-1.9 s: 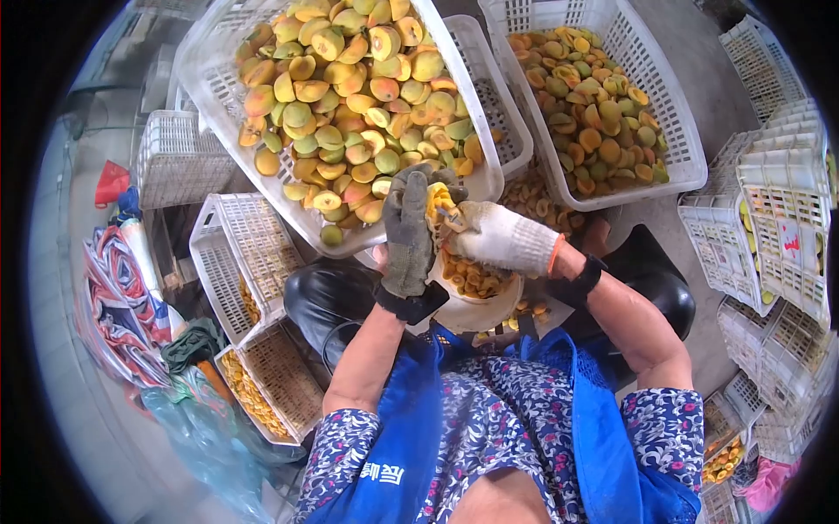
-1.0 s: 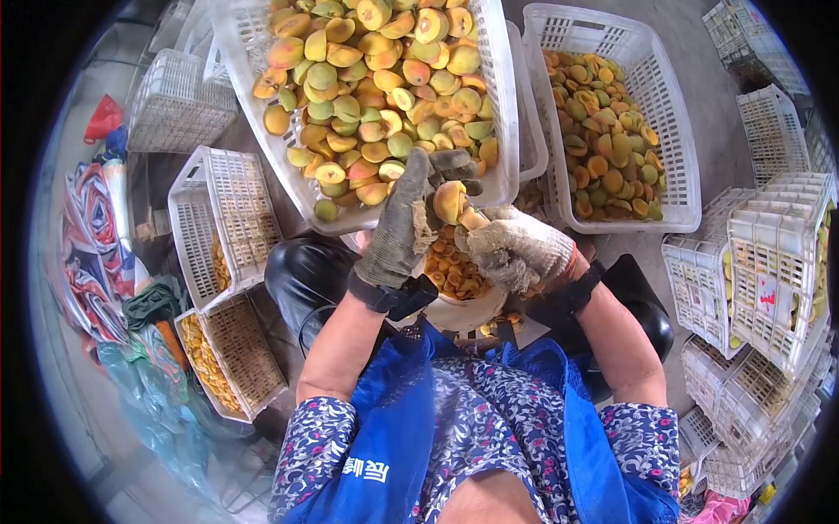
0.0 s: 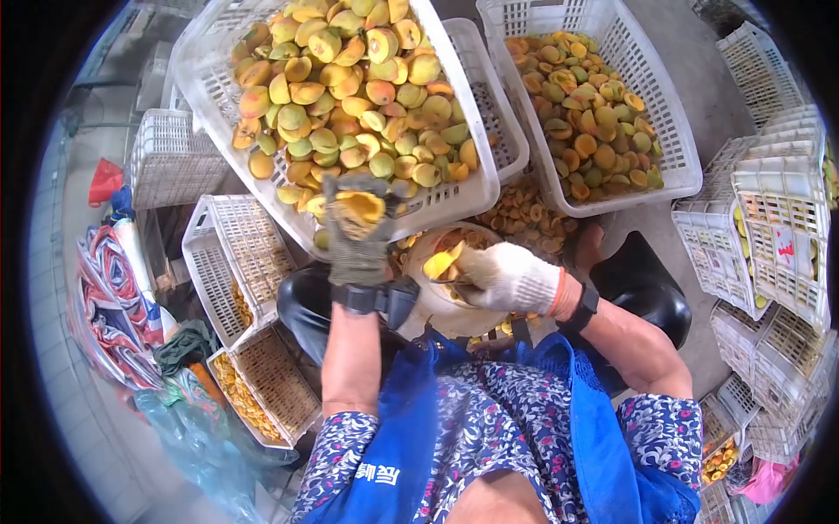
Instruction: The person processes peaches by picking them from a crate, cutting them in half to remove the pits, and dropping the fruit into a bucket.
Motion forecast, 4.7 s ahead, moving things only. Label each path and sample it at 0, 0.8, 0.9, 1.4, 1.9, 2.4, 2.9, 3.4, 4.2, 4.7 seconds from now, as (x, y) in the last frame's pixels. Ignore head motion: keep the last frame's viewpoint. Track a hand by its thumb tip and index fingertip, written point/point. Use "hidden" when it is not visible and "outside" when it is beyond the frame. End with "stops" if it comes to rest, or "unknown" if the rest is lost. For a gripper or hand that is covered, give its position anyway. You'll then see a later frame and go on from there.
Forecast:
small metal pitting knife: (455, 271) (480, 244) (486, 251) (455, 284) (437, 208) (393, 193) (424, 199) (434, 216) (437, 209) (440, 217)
yellow peach slice: (440, 262) (467, 238) (475, 245) (441, 281) hidden hidden hidden hidden hidden hidden
peach half: hidden hidden hidden (361, 178) (395, 210) (367, 198) (400, 193) (426, 201) (422, 203) (425, 212)
left hand: (321, 184)/(345, 182) (423, 182)/(425, 164) (422, 181)/(424, 164) (331, 187)/(353, 160) (374, 202)/(381, 180) (332, 199)/(365, 168) (408, 203)/(400, 163) (440, 208)/(429, 182) (433, 198)/(418, 165) (399, 184)/(439, 199)
right hand: (457, 281)/(457, 270) (487, 262)/(485, 248) (499, 270)/(502, 258) (473, 303)/(472, 282) (419, 265)/(426, 217) (406, 226)/(416, 199) (447, 238)/(441, 226) (449, 241)/(445, 222) (444, 238)/(443, 245) (453, 246)/(449, 242)

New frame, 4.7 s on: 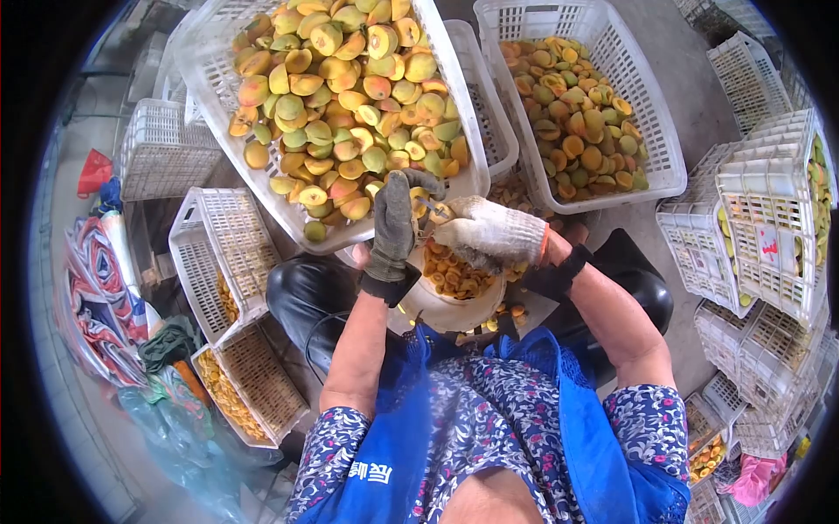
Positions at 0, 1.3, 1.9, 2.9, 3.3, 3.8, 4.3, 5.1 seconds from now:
small metal pitting knife: (433, 208) (447, 207) (441, 167) (428, 196) (420, 200) (412, 247) (441, 251) (444, 157)
peach half: hidden hidden (417, 157) (417, 184) (408, 192) (399, 230) (435, 92) hidden
left hand: (396, 173)/(432, 190) (390, 149)/(378, 130) (411, 172)/(405, 137) (388, 154)/(424, 162) (382, 159)/(414, 167) (370, 184)/(398, 219) (385, 136)/(393, 115) (417, 195)/(411, 153)
right hand: (445, 237)/(440, 234) (454, 231)/(456, 213) (442, 203)/(448, 178) (429, 212)/(428, 206) (422, 222)/(421, 221) (438, 251)/(413, 257) (458, 262)/(456, 256) (433, 181)/(433, 185)

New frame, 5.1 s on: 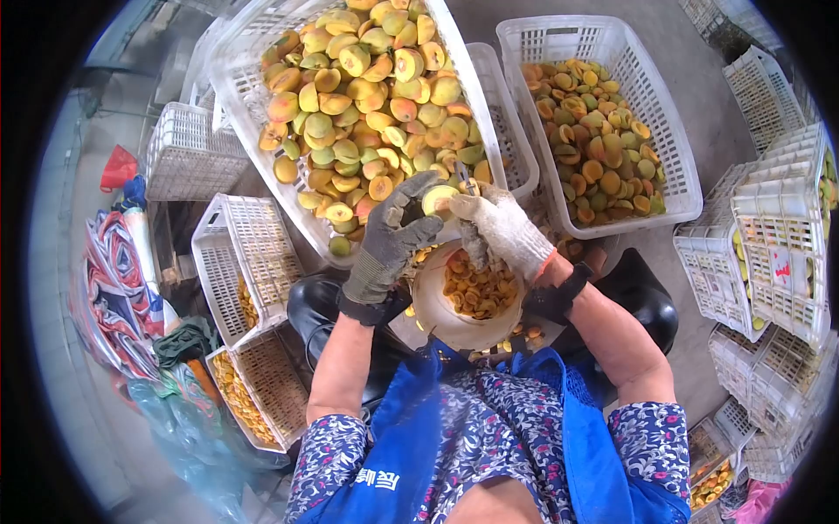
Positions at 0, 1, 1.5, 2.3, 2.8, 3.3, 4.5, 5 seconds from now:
small metal pitting knife: (467, 182) (456, 224) (455, 226) (445, 266) (464, 297) (460, 229) (444, 225) (448, 278)
peach half: (440, 200) (443, 215) (445, 220) (435, 253) (404, 176) hidden hidden hidden
peach half: hidden hidden hidden hidden hidden hidden (433, 216) (422, 246)
left hand: (440, 219)/(435, 178) (425, 201)/(447, 190) (455, 214)/(454, 198) (428, 219)/(444, 247) (358, 164)/(376, 138) (382, 183)/(380, 168) (403, 181)/(441, 195) (402, 206)/(424, 230)
right hand: (455, 206)/(455, 209) (457, 247)/(454, 232) (460, 247)/(459, 241) (450, 281)/(440, 282) (479, 313)/(484, 310) (460, 255)/(459, 234) (450, 254)/(447, 244) (468, 295)/(473, 297)

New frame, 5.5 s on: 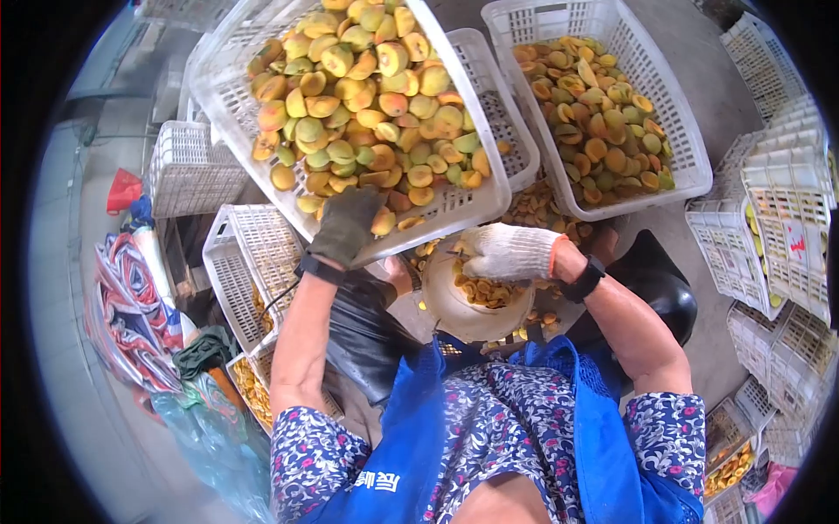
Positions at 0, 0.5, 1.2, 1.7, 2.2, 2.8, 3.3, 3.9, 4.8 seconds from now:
small metal pitting knife: (455, 250) (458, 222) (452, 172) (444, 190) (439, 207) (439, 225) (443, 245) (466, 262) (440, 194)
peach half: hidden (366, 196) (424, 199) (424, 188) (422, 198) (429, 213) (438, 228) (546, 80) hidden
left hand: (374, 219)/(380, 198) (362, 197)/(362, 179) (414, 210)/(419, 177) (423, 204)/(409, 172) (395, 190)/(421, 171) (412, 187)/(440, 196) (421, 204)/(450, 218) (413, 150)/(409, 121) (417, 196)/(415, 173)
right hand: (472, 266)/(464, 253) (462, 238)/(461, 230) (441, 200)/(442, 200) (463, 227)/(454, 210) (449, 239)/(443, 227) (444, 248)/(443, 252) (450, 261)/(451, 256) (484, 272)/(484, 265) (456, 241)/(443, 222)

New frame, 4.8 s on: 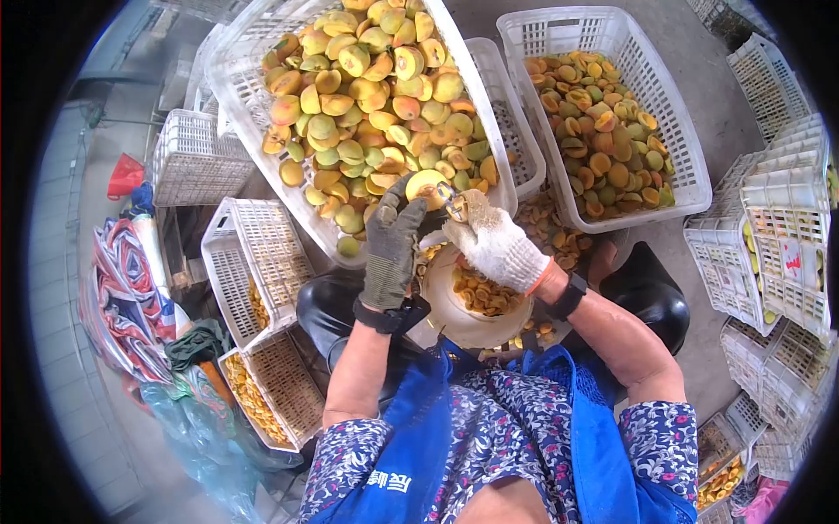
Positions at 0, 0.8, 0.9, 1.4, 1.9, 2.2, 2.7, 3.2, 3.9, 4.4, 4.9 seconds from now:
small metal pitting knife: (450, 199) (449, 210) (447, 213) (449, 237) (462, 284) (462, 262) (456, 186) (466, 184) (454, 214) (442, 250) (463, 264)
peach half: (427, 190) (437, 201) (434, 204) (436, 226) (448, 158) (604, 131) hidden hidden hidden hidden hidden
peach half: hidden hidden hidden hidden hidden hidden (418, 169) (452, 173) (447, 203) (450, 232) (510, 76)
left hand: (428, 199)/(426, 177) (404, 180)/(433, 172) (403, 175)/(440, 178) (418, 185)/(447, 212) (383, 131)/(421, 117) (414, 212)/(418, 197) (402, 180)/(414, 171) (443, 184)/(435, 159) (424, 167)/(454, 176) (428, 191)/(456, 213) (407, 152)/(405, 137)
right hand: (463, 245)/(452, 226) (461, 249)/(457, 235) (454, 249)/(452, 236) (455, 264)/(457, 271) (475, 295)/(479, 287) (479, 280)/(474, 269) (462, 224)/(466, 206) (476, 219)/(475, 211) (456, 232)/(457, 226) (447, 263)/(440, 281) (475, 285)/(476, 276)

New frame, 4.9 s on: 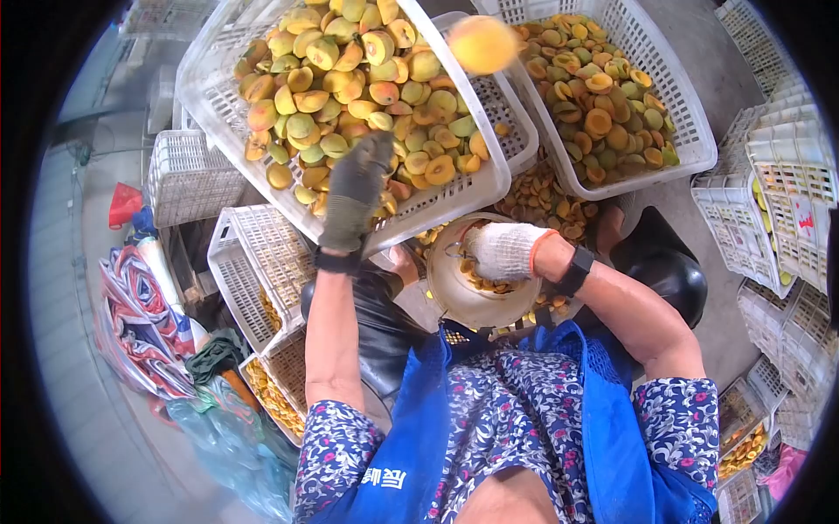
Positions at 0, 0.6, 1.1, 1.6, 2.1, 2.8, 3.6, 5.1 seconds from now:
small metal pitting knife: (460, 246) (471, 213) (462, 157) (453, 185) (459, 207) (448, 243) (456, 239) (452, 201)
peach half: (439, 169) (449, 174) (437, 179) (438, 182) (452, 193) (452, 227) hidden hidden
left hand: (384, 139)/(382, 124) (452, 175)/(439, 156) (419, 186)/(432, 159) (410, 178)/(426, 154) (418, 168)/(451, 170) (437, 201)/(457, 219) (365, 172)/(358, 160) (412, 170)/(444, 163)
right hand: (474, 267)/(476, 257) (479, 220)/(481, 214) (457, 181)/(457, 188) (476, 219)/(469, 208) (472, 232)/(470, 229) (447, 268)/(447, 261) (475, 256)/(484, 248) (461, 228)/(462, 219)

